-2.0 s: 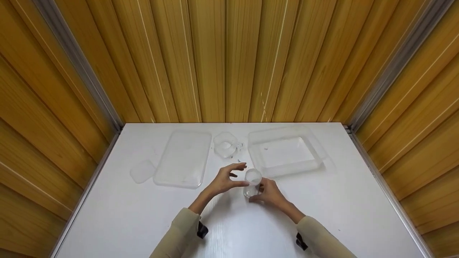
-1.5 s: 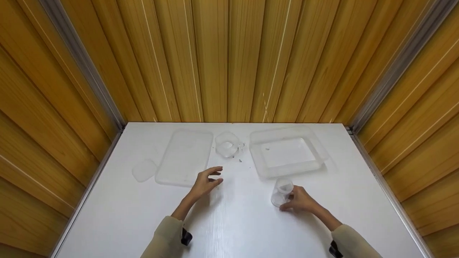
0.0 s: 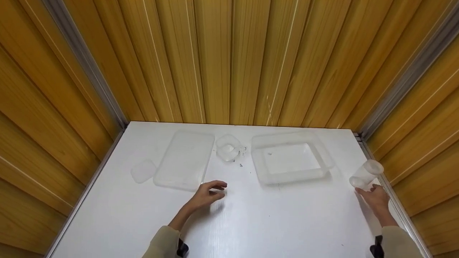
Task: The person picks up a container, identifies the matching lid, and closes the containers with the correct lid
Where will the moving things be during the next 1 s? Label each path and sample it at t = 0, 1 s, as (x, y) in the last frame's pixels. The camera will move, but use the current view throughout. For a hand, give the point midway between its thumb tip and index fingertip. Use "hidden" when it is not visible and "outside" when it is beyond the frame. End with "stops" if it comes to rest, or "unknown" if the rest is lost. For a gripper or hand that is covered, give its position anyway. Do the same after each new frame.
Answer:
left hand: (229, 192) (258, 163)
right hand: (367, 189) (338, 163)

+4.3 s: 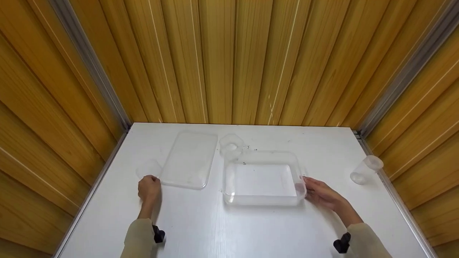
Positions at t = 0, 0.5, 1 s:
left hand: (160, 183) (162, 179) (172, 170)

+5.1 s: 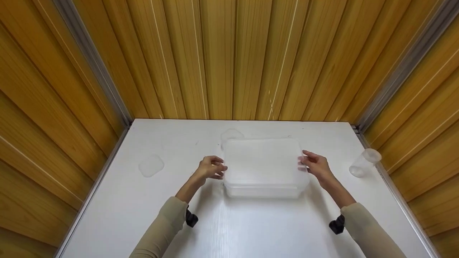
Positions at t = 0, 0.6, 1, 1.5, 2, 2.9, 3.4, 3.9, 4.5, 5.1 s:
left hand: (229, 169) (230, 171) (230, 172) (230, 171) (230, 171) (239, 168) (240, 170) (240, 172) (239, 170) (232, 172)
right hand: (306, 158) (305, 160) (305, 163) (304, 163) (303, 165) (298, 165) (296, 167) (297, 168) (293, 167) (307, 171)

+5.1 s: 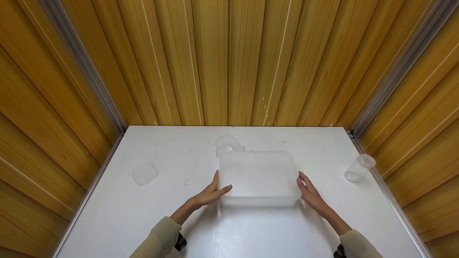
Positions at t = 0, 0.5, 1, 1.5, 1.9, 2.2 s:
large clear rectangular container: (258, 181) (260, 181) (280, 171) (294, 162) (298, 155) (299, 154)
large translucent rectangular lid: (258, 173) (260, 174) (279, 163) (294, 154) (298, 147) (299, 146)
left hand: (227, 180) (227, 189) (246, 176) (263, 164) (268, 160) (269, 158)
right hand: (302, 177) (306, 188) (325, 179) (338, 172) (340, 166) (341, 165)

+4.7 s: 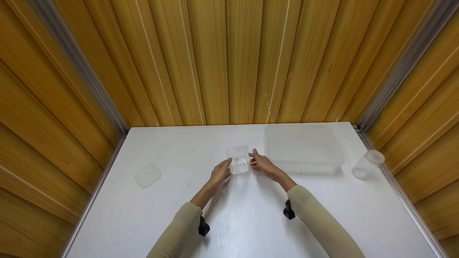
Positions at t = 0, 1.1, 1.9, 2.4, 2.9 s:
small clear square container: (238, 160) (250, 177) stops
small translucent square lid: (148, 176) (148, 176) (151, 175) (160, 177) (178, 171)
left hand: (233, 161) (218, 173) (140, 186) (149, 182) (171, 174)
right hand: (255, 154) (270, 176) (272, 177) (275, 177) (263, 186)

